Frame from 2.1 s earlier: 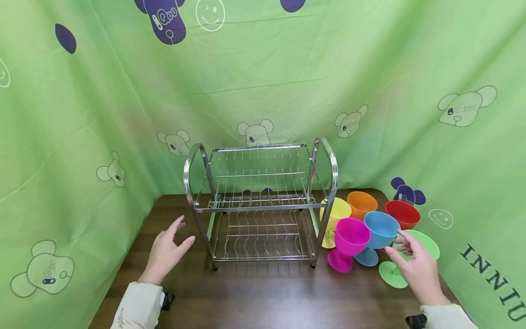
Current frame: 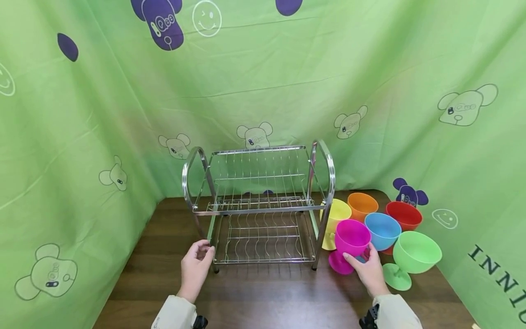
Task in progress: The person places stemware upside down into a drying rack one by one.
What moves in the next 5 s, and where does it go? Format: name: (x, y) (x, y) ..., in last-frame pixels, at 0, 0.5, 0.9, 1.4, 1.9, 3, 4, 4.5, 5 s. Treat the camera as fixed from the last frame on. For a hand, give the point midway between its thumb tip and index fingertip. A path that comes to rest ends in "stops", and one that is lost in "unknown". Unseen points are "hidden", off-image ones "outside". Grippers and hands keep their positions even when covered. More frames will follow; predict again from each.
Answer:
pink plastic goblet: (350, 245) (349, 245) (346, 246) (346, 246) (348, 249) (333, 265) (306, 271) (301, 275) (298, 272)
left hand: (226, 245) (244, 254) (249, 260) (249, 262) (252, 260) (285, 259) (308, 267) (310, 274) (305, 270)
right hand: (371, 245) (369, 245) (364, 244) (362, 244) (363, 247) (349, 267) (321, 274) (313, 276) (313, 273)

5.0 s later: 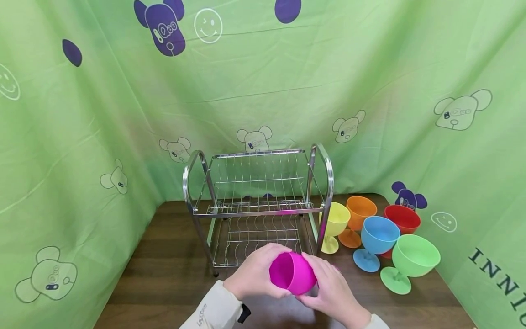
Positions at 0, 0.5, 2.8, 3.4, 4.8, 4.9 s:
pink plastic goblet: (298, 274) (304, 267) (314, 252) (311, 239) (282, 160) (277, 157)
left hand: (305, 273) (296, 269) (298, 262) (295, 252) (207, 223) (207, 222)
right hand: (312, 276) (332, 277) (326, 247) (322, 233) (294, 158) (289, 155)

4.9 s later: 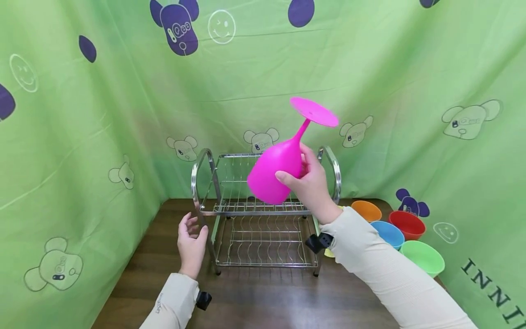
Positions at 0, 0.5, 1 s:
pink plastic goblet: (286, 158) (263, 144) (245, 142)
right hand: (298, 157) (277, 140) (257, 140)

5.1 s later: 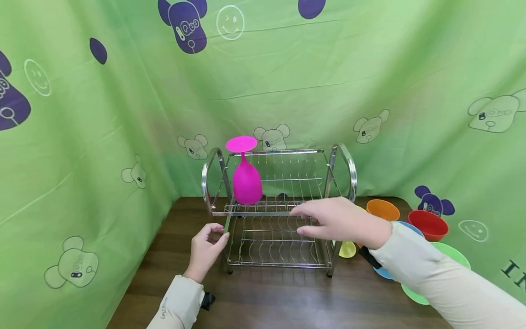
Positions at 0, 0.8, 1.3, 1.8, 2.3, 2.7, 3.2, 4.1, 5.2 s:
green plastic goblet: (442, 263) (442, 263) (442, 263) (442, 263) (437, 272) (440, 273) (435, 275) (353, 268) (323, 270)
left hand: (239, 232) (276, 269) (296, 283) (296, 286) (291, 279) (309, 270) (329, 268) (346, 261) (330, 265)
right hand: (309, 223) (381, 264) (448, 293) (458, 286) (445, 269) (447, 270) (442, 275) (366, 271) (338, 269)

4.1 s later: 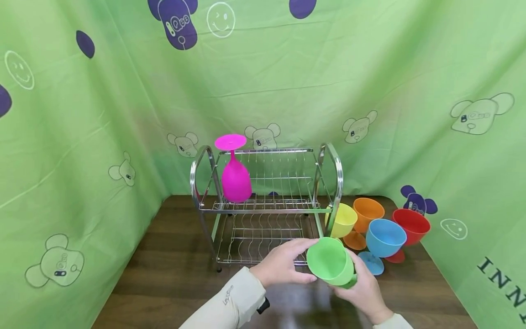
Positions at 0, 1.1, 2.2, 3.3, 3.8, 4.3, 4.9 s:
green plastic goblet: (332, 264) (306, 265) (303, 247) (316, 252) (325, 249) (328, 248) (321, 239)
left hand: (331, 258) (316, 262) (296, 253) (303, 259) (307, 255) (310, 253) (296, 243)
right hand: (351, 267) (323, 265) (330, 256) (330, 253) unknown

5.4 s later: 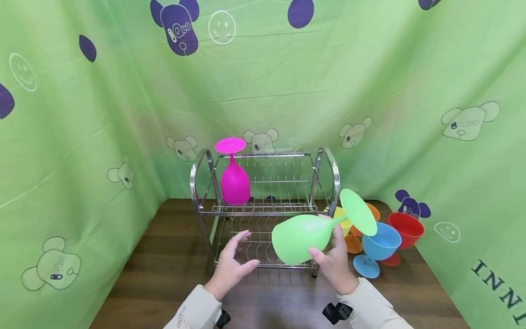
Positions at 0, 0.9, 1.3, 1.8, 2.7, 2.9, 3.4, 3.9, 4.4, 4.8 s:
green plastic goblet: (316, 233) (313, 215) (310, 210) (306, 190) (288, 166) (283, 160) (271, 157) (267, 152) (269, 157) (270, 167)
left hand: (269, 245) (229, 234) (220, 230) stops
right hand: (327, 232) (326, 214) (324, 209) (321, 191) (301, 164) (296, 157) (287, 150) (282, 147) (282, 151) (282, 159)

